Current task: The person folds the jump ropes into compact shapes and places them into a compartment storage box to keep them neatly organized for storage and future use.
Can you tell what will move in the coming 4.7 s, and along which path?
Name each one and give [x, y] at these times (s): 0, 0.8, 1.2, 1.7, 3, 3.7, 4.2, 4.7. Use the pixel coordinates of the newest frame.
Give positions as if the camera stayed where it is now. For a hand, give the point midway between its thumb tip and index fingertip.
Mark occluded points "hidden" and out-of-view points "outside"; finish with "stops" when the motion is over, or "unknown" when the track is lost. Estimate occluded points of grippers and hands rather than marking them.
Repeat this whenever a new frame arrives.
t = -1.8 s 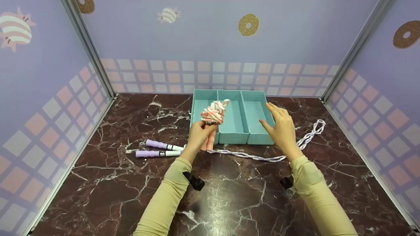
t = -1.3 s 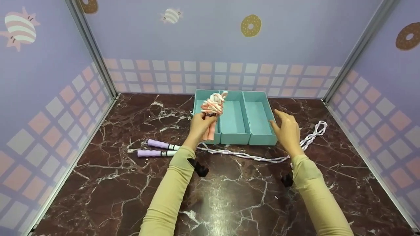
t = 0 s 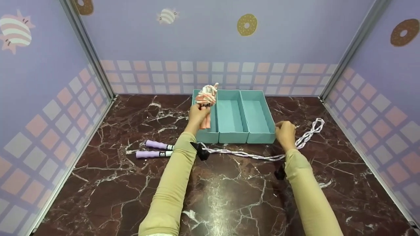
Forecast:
pink and white jump rope: [206, 102] [203, 102] [206, 113] stops
left hand: [206, 106] [204, 107] [202, 102] [202, 101] [181, 116] [172, 129] [169, 138] [167, 146]

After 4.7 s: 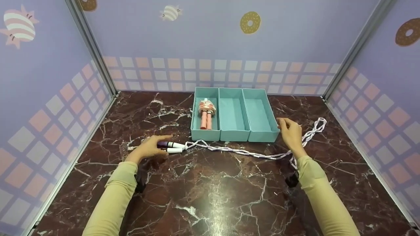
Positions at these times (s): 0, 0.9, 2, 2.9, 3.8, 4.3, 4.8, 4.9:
purple and white jump rope: [175, 147] [176, 146] [190, 145] [202, 136] [208, 129] [207, 131] [208, 133] [208, 134]
left hand: [169, 143] [166, 149] [178, 151] [196, 145] [205, 135] [206, 136] [207, 138] [208, 140]
right hand: [277, 116] [273, 121] [249, 125] [222, 131] [222, 143] [225, 146] stops

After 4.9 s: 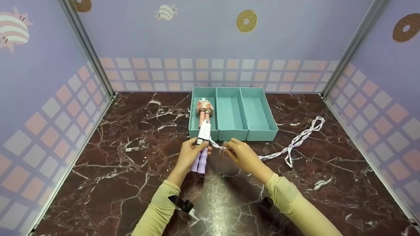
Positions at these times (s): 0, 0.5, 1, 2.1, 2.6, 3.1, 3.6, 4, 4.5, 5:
purple and white jump rope: [204, 135] [212, 141] [217, 144] [228, 164] [232, 170] [230, 159] [224, 149] [215, 140] [206, 133] [210, 139]
left hand: [206, 140] [212, 146] [216, 154] [222, 166] [223, 175] [224, 164] [220, 155] [211, 148] [204, 138] [206, 143]
right hand: [221, 147] [217, 150] [216, 152] [217, 157] [220, 158] [221, 150] [228, 149] [225, 155] [223, 160] [228, 164]

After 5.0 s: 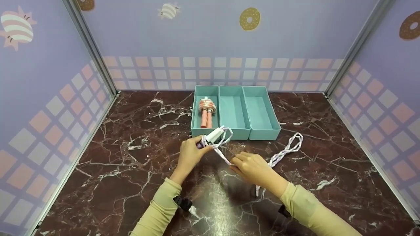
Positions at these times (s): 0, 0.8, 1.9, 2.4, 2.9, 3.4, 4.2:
purple and white jump rope: [212, 138] [225, 159] [229, 136] [222, 130] [222, 131] [228, 143] [238, 166]
left hand: [208, 142] [220, 160] [223, 138] [220, 129] [220, 130] [220, 141] [228, 165]
right hand: [230, 163] [230, 155] [231, 135] [228, 143] [229, 149] [233, 152] [233, 154]

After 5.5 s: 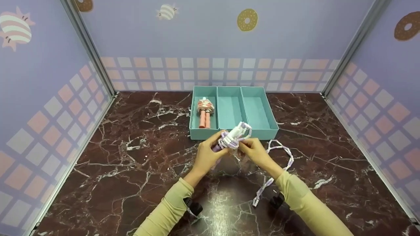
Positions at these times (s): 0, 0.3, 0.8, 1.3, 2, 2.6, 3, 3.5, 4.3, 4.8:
purple and white jump rope: [230, 138] [224, 134] [218, 130] [219, 126] [225, 129] [238, 148] [239, 144] [228, 128] [218, 114] [213, 113]
left hand: [226, 137] [219, 132] [214, 130] [213, 125] [216, 126] [231, 146] [232, 146] [223, 128] [213, 113] [208, 112]
right hand: [235, 144] [230, 147] [233, 152] [242, 134] [242, 119] [233, 122] [231, 120] [234, 126] [229, 130] [231, 132]

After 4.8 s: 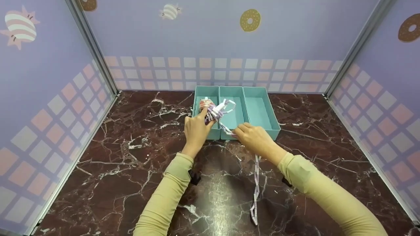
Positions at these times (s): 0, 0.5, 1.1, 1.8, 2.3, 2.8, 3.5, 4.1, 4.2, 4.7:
purple and white jump rope: [215, 113] [223, 125] [236, 144] [237, 137] [231, 128] [224, 118] [231, 122] [227, 129] [227, 132] [233, 149]
left hand: [209, 112] [216, 122] [226, 139] [229, 135] [224, 128] [219, 119] [223, 122] [218, 127] [219, 129] [225, 146]
right hand: [233, 132] [235, 132] [237, 126] [235, 126] [235, 128] [234, 134] [235, 140] [240, 143] [241, 141] [245, 135]

